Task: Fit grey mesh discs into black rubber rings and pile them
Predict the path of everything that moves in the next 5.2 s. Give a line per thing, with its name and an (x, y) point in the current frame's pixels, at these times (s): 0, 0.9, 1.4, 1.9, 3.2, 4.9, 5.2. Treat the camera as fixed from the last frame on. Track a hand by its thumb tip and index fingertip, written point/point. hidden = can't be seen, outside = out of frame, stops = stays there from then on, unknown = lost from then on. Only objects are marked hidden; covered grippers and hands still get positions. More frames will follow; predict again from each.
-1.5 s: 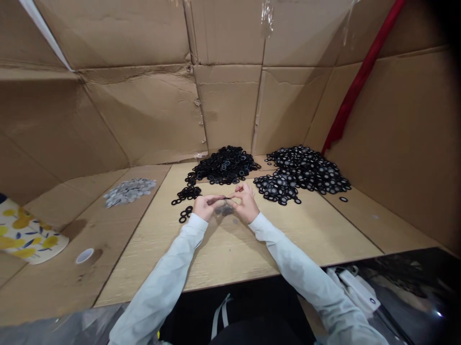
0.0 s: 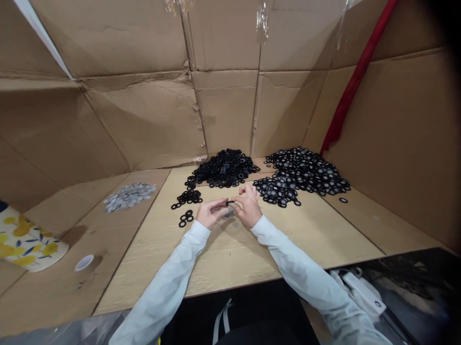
left hand: (229, 210)/(229, 201) (227, 204)/(227, 201) (227, 205)/(226, 197) (226, 204)/(225, 200) (223, 201)/(228, 201) (193, 191)/(192, 192) (202, 195)/(201, 197)
right hand: (232, 203)/(229, 203) (231, 203)/(229, 203) (230, 204)/(230, 203) (229, 202)/(228, 201) (229, 205)/(227, 205) (233, 215)/(233, 208) (230, 212)/(228, 209)

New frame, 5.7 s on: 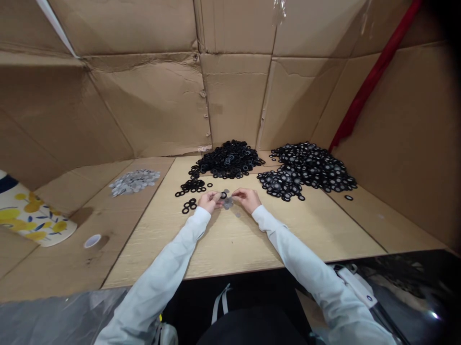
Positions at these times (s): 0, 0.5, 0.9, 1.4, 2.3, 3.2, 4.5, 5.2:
black rubber ring: (223, 196) (222, 194) (224, 195) (225, 200) (226, 199) (226, 200) (229, 185) (232, 189)
grey mesh disc: (230, 196) (226, 195) (228, 196) (228, 201) (231, 200) (234, 216) (232, 186) (234, 189)
right hand: (233, 197)/(231, 197) (229, 202)/(228, 202) (232, 200)/(232, 200) (232, 210)/(228, 210) (232, 204)/(234, 203) (237, 224)/(236, 221) (231, 187)/(231, 187) (232, 189)/(234, 193)

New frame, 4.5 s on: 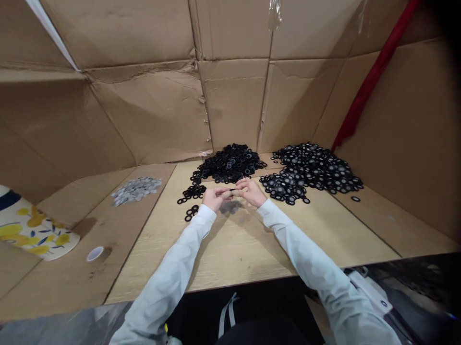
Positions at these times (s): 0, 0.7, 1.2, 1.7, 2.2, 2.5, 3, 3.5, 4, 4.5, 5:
left hand: (235, 193)/(232, 191) (239, 200)/(237, 194) (236, 200)/(235, 195) (238, 196)/(237, 194) (237, 195)/(236, 192) (236, 194)/(235, 193) (237, 199)/(238, 195) (233, 194)/(232, 192) (237, 202)/(235, 193) (237, 200)/(234, 196) (238, 204)/(237, 196)
right hand: (234, 193)/(234, 192) (235, 195)/(237, 199) (236, 197)/(237, 198) (240, 197)/(239, 196) (236, 193)/(237, 194) (237, 194)/(237, 195) (242, 197)/(237, 197) (234, 197)/(233, 194) stops

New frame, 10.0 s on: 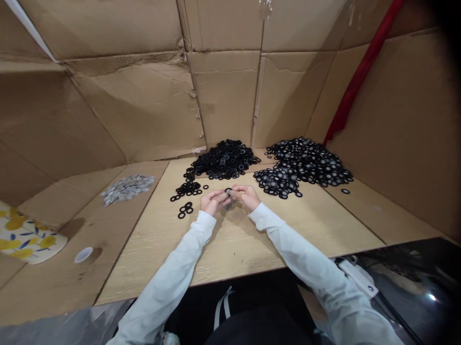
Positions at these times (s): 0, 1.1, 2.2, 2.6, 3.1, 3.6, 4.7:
black rubber ring: (229, 192) (230, 194) (230, 193) (230, 194) (238, 186) (271, 178) hidden
left hand: (228, 194)/(225, 191) (224, 190)/(229, 194) (227, 197)/(229, 194) (222, 191)/(228, 194) (223, 191)/(222, 191) (193, 206)/(188, 204) (221, 195)/(217, 193)
right hand: (229, 192)/(230, 194) (228, 193)/(227, 194) (232, 197)/(227, 195) (230, 193)/(227, 192) (242, 189)/(237, 187) (271, 177)/(271, 175) (226, 197)/(225, 196)

